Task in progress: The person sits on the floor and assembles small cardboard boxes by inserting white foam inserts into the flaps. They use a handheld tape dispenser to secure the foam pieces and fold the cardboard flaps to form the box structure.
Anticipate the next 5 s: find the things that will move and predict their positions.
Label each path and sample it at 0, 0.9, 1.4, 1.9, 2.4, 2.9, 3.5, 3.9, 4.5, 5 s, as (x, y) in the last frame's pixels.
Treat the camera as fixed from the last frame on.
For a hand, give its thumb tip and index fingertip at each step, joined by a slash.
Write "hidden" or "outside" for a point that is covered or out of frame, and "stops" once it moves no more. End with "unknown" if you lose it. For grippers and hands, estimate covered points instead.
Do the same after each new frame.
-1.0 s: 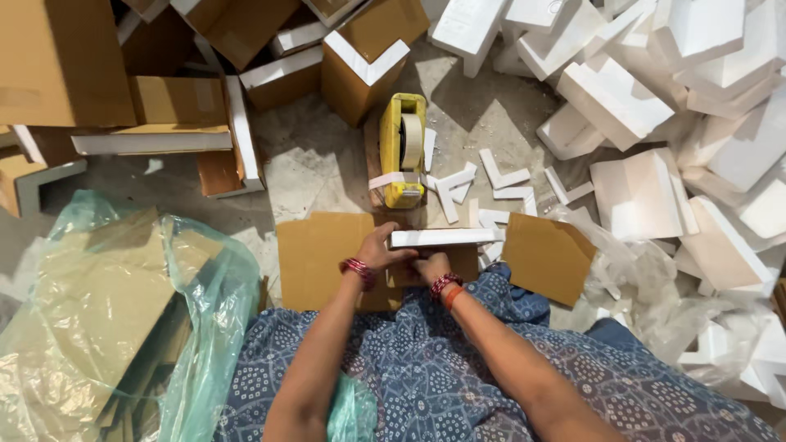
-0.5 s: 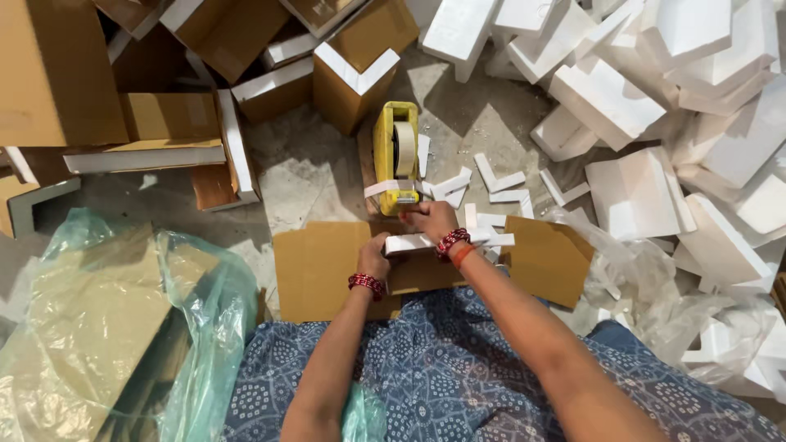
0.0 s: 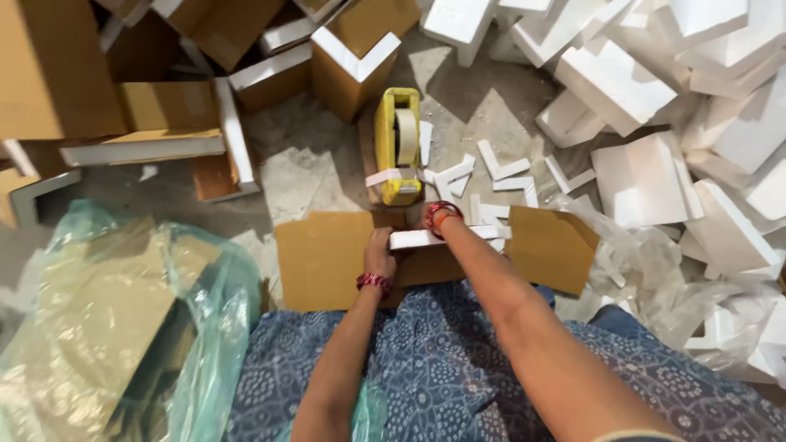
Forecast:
cardboard corner piece with foam lining: (432, 255) (398, 253) (387, 258) (389, 262) (385, 263) (387, 270) (388, 264) (408, 258) (428, 246) (431, 250)
left hand: (391, 247)/(391, 230) (394, 241)/(402, 216) (386, 240)/(396, 227) (385, 246)/(398, 231) (382, 250)/(395, 234) (393, 248)/(403, 238) (394, 240)/(405, 231) (367, 245)/(370, 229) (388, 237)/(393, 218) (388, 243)/(395, 221)
right hand: (424, 236)/(431, 226) (447, 264)/(456, 260) (424, 215)/(425, 216) (419, 248)/(426, 239) (421, 198)/(415, 201) (412, 237)/(415, 236) (421, 250)/(420, 230) (427, 197)/(435, 179) (413, 248)/(410, 245) (399, 253)/(397, 260)

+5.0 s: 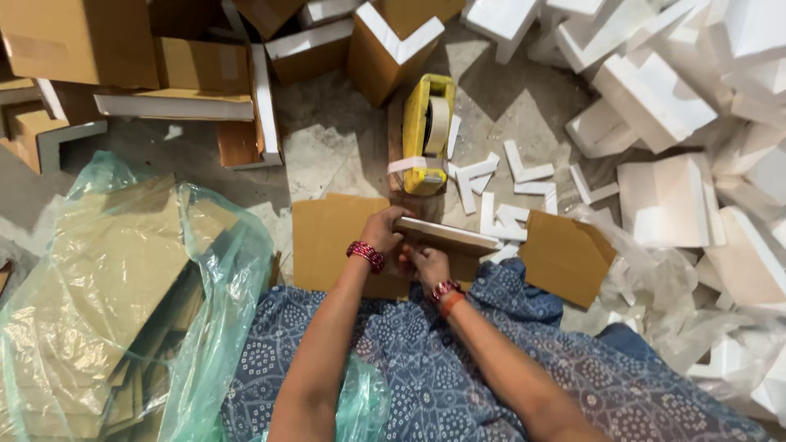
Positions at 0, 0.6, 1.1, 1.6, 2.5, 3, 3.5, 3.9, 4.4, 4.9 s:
cardboard corner piece with foam lining: (442, 249) (433, 255) (431, 252) (417, 278) outside hidden hidden hidden hidden hidden
white L-shaped foam insert: (653, 99) (653, 99) (653, 99) (653, 99) (653, 99) (653, 99) (590, 183) (503, 244) (520, 238) (401, 272)
brown cardboard sheet: (344, 233) (344, 233) (344, 233) (344, 233) (344, 233) (344, 233) (344, 233) (389, 268) (398, 247) (394, 225)
left hand: (401, 237)/(411, 216) (407, 247)/(410, 227) (410, 244)/(410, 226) (421, 253)/(414, 233) (349, 265)/(337, 248) (349, 246)/(327, 200) (369, 252)/(357, 218) (386, 258)/(369, 223) (369, 235)/(380, 215) (387, 219)/(388, 215)
right hand: (409, 249)/(406, 255) (445, 218)/(440, 216) (418, 214)/(418, 210) (202, 272)/(186, 263) (321, 163)/(277, 126) (670, 209)/(698, 177) (594, 235)/(601, 219) (514, 262)/(519, 224) (558, 228)/(552, 219) (428, 246)/(416, 227)

